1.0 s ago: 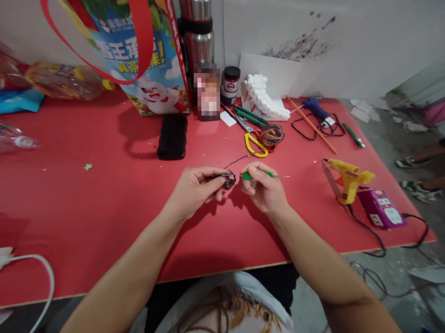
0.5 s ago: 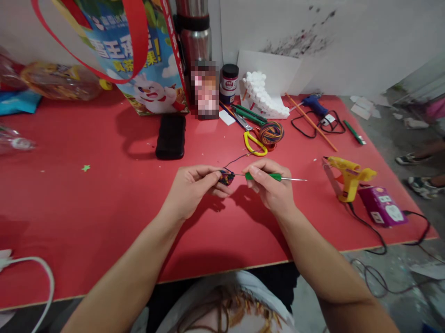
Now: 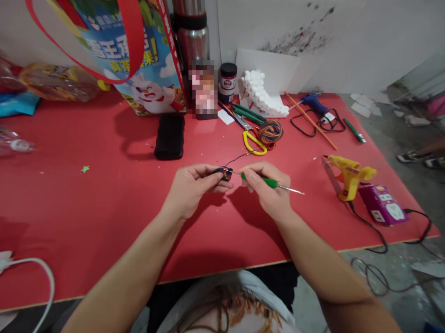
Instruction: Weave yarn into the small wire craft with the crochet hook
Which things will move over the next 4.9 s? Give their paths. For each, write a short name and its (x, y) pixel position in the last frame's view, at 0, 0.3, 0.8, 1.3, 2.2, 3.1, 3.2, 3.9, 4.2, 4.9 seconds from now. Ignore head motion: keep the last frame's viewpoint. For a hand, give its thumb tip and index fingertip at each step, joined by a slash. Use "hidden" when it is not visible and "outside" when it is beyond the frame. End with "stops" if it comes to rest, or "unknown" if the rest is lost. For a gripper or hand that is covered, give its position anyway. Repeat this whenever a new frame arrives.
green-handled crochet hook: (265, 181) (256, 192) (250, 195) (255, 197) (266, 175) (269, 176) (268, 178) (264, 192) (256, 198) (250, 201)
small wire craft woven with dark yarn: (225, 174) (224, 171) (225, 173) (222, 171) (232, 187) (226, 176) (226, 176) (222, 172) stops
left hand: (229, 174)/(225, 173) (226, 171)/(223, 170) (226, 171)/(225, 163) (226, 171)/(226, 165) (235, 183)/(235, 180) (227, 176)/(225, 173) (227, 175)/(224, 173) (223, 170)/(219, 170) (222, 169)/(219, 171) (220, 169)/(217, 172)
right hand: (247, 171)/(240, 174) (238, 181)/(228, 179) (233, 185)/(228, 178) (237, 182)/(230, 177) (254, 170)/(252, 177) (253, 169)/(251, 173) (253, 169)/(251, 173) (243, 182)/(233, 181) (237, 188)/(229, 184) (233, 192)/(223, 186)

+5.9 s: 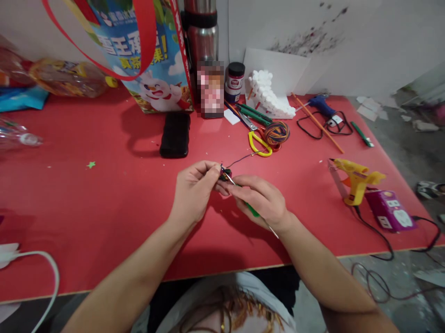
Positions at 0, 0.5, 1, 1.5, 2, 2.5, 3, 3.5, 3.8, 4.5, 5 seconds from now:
green-handled crochet hook: (252, 206) (256, 203) (272, 203) (283, 192) (278, 196) (273, 172) (278, 178) (282, 182) (281, 187) (254, 213) (275, 202)
small wire craft woven with dark yarn: (225, 174) (229, 173) (232, 178) (238, 184) (236, 182) (238, 186) (240, 190) (238, 183) (237, 180) (233, 180) (231, 181)
left hand: (223, 165)/(225, 173) (233, 170)/(231, 166) (243, 181)/(236, 158) (248, 185)/(247, 172) (245, 186)/(240, 160) (248, 195)/(245, 175) (249, 193)/(241, 187) (242, 182)/(235, 179) (240, 181)/(234, 178) (238, 176)/(231, 157) (234, 181)/(237, 161)
right hand: (238, 195)/(226, 188) (241, 193)/(233, 186) (249, 188)/(238, 183) (262, 178)/(255, 173) (256, 180)/(248, 178) (267, 165)/(257, 171) (267, 171)/(261, 180) (264, 175)/(258, 177) (260, 180)/(253, 181) (236, 196)/(232, 189) (251, 186)/(243, 188)

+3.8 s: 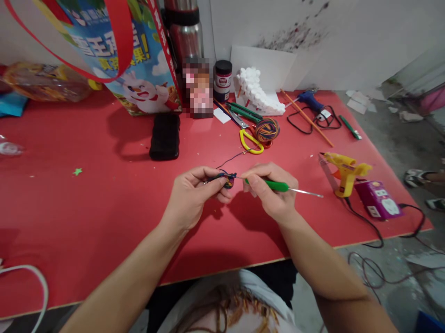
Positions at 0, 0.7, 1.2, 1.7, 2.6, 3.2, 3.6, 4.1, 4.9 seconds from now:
green-handled crochet hook: (270, 184) (244, 211) (264, 199) (273, 181) (249, 173) (250, 171) (248, 173) (250, 172) (257, 171)
small wire craft woven with dark yarn: (227, 179) (223, 179) (222, 180) (227, 189) (218, 176) (220, 171) (219, 175) (219, 176) (222, 178)
left hand: (230, 180)/(224, 177) (227, 175)/(221, 157) (224, 180)/(227, 160) (229, 188)/(236, 170) (234, 183)/(225, 156) (228, 180)/(223, 153) (230, 181)/(223, 155) (233, 185)/(223, 155) (232, 187)/(227, 159)
right hand: (249, 178)/(243, 179) (226, 195)/(221, 189) (240, 185)/(232, 187) (251, 173)/(250, 183) (243, 163)/(237, 169) (242, 161)/(239, 167) (239, 163)/(235, 169) (242, 162)/(237, 168) (246, 159)/(242, 168)

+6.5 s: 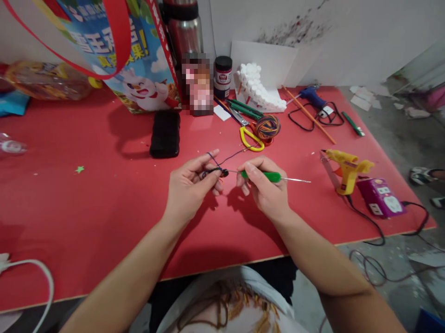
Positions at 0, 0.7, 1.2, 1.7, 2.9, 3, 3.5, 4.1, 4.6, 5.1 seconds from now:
green-handled crochet hook: (264, 176) (257, 192) (265, 173) (278, 168) (275, 182) (275, 178) (268, 179) (267, 176) (270, 179) (265, 181)
small wire craft woven with dark yarn: (220, 172) (218, 171) (222, 175) (239, 170) (229, 178) (231, 177) (232, 176) (232, 172) (223, 169) (222, 165)
left hand: (226, 172)/(220, 151) (218, 167)/(215, 149) (224, 173)/(222, 149) (242, 167)/(236, 142) (235, 177)/(230, 155) (236, 176)/(231, 154) (235, 173)/(232, 151) (233, 173)/(225, 148) (228, 169)/(220, 147) (228, 165)/(217, 144)
right hand: (248, 164)/(240, 170) (234, 183)/(227, 183) (248, 165)/(242, 172) (268, 158)/(259, 164) (253, 188)/(246, 183) (254, 180)/(247, 178) (251, 179)/(238, 170) (250, 171)/(240, 179) (252, 173)/(235, 170) (248, 174)/(231, 163)

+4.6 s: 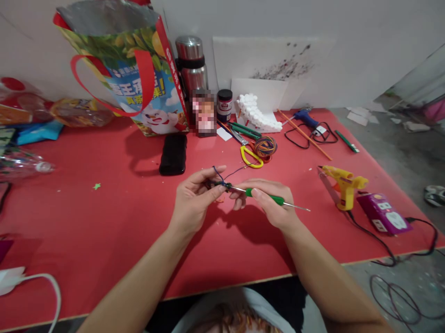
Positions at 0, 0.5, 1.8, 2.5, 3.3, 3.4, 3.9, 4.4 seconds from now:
green-handled crochet hook: (266, 196) (261, 198) (260, 188) (252, 198) (252, 195) (252, 195) (260, 191) (268, 194)
small wire craft woven with dark yarn: (224, 187) (224, 183) (229, 191) (230, 196) (229, 196) (229, 196) (228, 205) (227, 211)
left hand: (228, 187)/(221, 167) (228, 183)/(219, 164) (234, 192)/(226, 161) (239, 198)/(223, 156) (240, 197)/(224, 157) (241, 199)/(226, 158) (238, 212)/(244, 175) (233, 220)/(246, 182)
right hand: (250, 190)/(234, 188) (246, 192)/(231, 182) (249, 182)/(239, 181) (236, 194)/(230, 188) (240, 188)/(235, 189) (239, 188)/(235, 188) (251, 182)/(247, 194) (249, 192)/(252, 202)

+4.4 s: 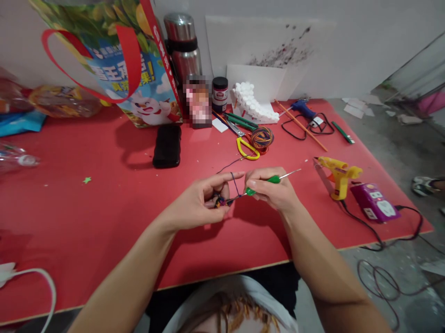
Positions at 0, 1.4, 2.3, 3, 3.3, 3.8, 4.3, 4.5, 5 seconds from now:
green-handled crochet hook: (264, 184) (267, 183) (260, 199) (262, 192) (258, 189) (246, 201) (254, 197) (262, 192) (267, 184)
small wire craft woven with dark yarn: (222, 202) (223, 198) (222, 187) (223, 180) (221, 179) (223, 178) (221, 180) (219, 181) (222, 194)
left hand: (228, 211)/(241, 173) (231, 209)/(243, 171) (235, 193)/(234, 162) (236, 190)/(231, 164) (232, 184)/(226, 163) (229, 176)/(219, 153) (224, 178)/(224, 152) (223, 182)/(225, 156) (226, 196)/(241, 171)
right hand: (245, 182)/(248, 192) (246, 179)/(250, 192) (242, 188)/(238, 198) (246, 181)/(240, 191) (245, 177)/(240, 190) (233, 191)/(231, 187) (239, 183)/(235, 190) (245, 180)/(243, 192) (247, 175)/(252, 190)

